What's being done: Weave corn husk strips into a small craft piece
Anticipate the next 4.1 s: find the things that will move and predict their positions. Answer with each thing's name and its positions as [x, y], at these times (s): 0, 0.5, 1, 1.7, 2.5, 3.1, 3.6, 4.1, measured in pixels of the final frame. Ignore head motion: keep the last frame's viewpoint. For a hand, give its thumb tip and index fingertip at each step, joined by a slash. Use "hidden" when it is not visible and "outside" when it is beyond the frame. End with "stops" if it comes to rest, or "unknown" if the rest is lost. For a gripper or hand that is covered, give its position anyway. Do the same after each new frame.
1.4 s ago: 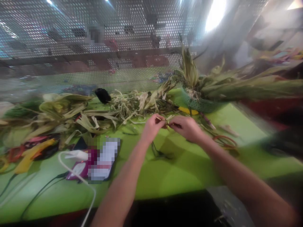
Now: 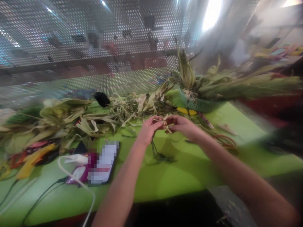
small woven corn husk piece: [165, 124] [165, 127] [166, 123] [169, 122] [168, 124] [167, 124] [167, 128] [169, 129]
left hand: [164, 122]/[162, 120] [167, 127]/[166, 126] [168, 124]/[164, 123] [167, 127]/[171, 119] [164, 122]/[166, 121] [167, 123]/[167, 123] [166, 124]/[166, 125] [169, 129]/[167, 127]
right hand: [169, 127]/[165, 121] [170, 126]/[168, 129] [169, 124]/[170, 124] [171, 121]/[169, 120] [169, 124]/[170, 124] [168, 126]/[170, 126] stops

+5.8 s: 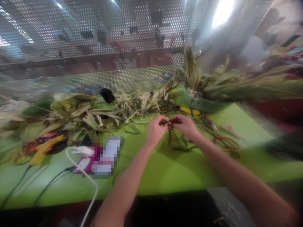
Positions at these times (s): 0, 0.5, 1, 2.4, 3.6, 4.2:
small woven corn husk piece: [169, 126] [169, 124] [169, 125] [167, 121] [171, 125] [171, 124]
left hand: [167, 125]/[168, 123] [166, 122]/[169, 121] [168, 122]/[170, 122] [163, 117]/[161, 120] [171, 124]/[169, 123] [171, 124]/[169, 123]
right hand: [170, 126]/[170, 122] [171, 126]/[170, 120] [173, 123]/[171, 121] stops

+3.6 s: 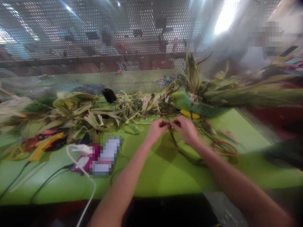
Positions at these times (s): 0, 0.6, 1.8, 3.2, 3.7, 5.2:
right hand: [173, 124]/[173, 125] [173, 124]/[170, 119] [173, 127]/[171, 127] [173, 128]/[170, 128] [173, 128]/[171, 127] [176, 118]/[174, 122]

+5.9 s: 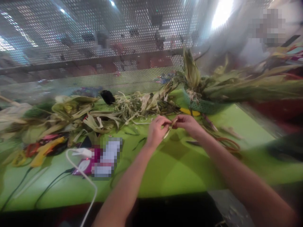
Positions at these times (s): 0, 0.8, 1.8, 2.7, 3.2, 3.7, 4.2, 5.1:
left hand: [168, 125]/[171, 124] [168, 123]/[169, 123] [167, 122]/[167, 123] [168, 121]/[167, 122] [166, 119]/[165, 120] [171, 123]/[168, 120] [164, 117]/[169, 119] [173, 123]/[172, 123]
right hand: [173, 125]/[173, 124] [174, 121]/[175, 121] [175, 122]/[175, 121] [176, 118]/[178, 118] [171, 125]/[171, 120] [172, 121]/[176, 117] [172, 121]/[175, 119] [174, 117]/[175, 120]

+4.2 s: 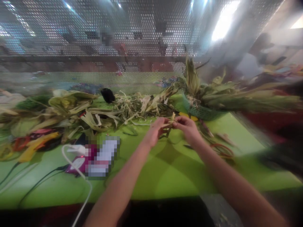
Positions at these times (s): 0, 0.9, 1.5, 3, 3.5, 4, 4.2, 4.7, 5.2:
small woven corn husk piece: [171, 124] [171, 125] [169, 125] [163, 127] [164, 126] [164, 125] [165, 125] [168, 127] [166, 126]
yellow-handled scissors: [214, 149] [214, 149] [214, 149] hidden [206, 146] [190, 140] [189, 139] [188, 139] [193, 138]
left hand: [164, 119]/[168, 122] [172, 126]/[171, 126] [169, 125]/[167, 125] [166, 124]/[163, 126] [167, 124]/[164, 126] [167, 124]/[165, 126] [168, 126]/[167, 127] [170, 128]/[169, 128] [169, 124]/[167, 126]
right hand: [172, 124]/[175, 123] [174, 120]/[175, 123] [174, 126]/[169, 119] unknown

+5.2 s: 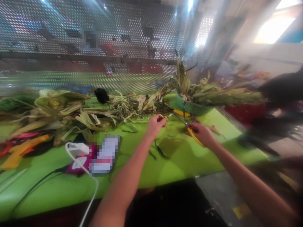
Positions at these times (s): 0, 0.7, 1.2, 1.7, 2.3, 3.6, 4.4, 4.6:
small woven corn husk piece: [165, 120] [162, 117] [164, 114] [167, 113] [165, 116] [159, 113] [164, 113] [165, 113]
yellow-handled scissors: [189, 129] [186, 131] [187, 134] [196, 133] stops
left hand: [168, 119]/[165, 120] [163, 115]/[162, 115] [164, 116]/[163, 110] [166, 117]/[162, 114] [168, 118]/[167, 120] [162, 110]/[160, 112] [165, 114]/[165, 116] [165, 114]/[165, 115]
right hand: [186, 132]/[187, 128] [190, 135]/[187, 131] [191, 135]/[186, 129] [167, 114]/[168, 116] [167, 116]/[168, 117] [163, 124]/[163, 126] [168, 115]/[170, 116] [168, 116]/[169, 118]

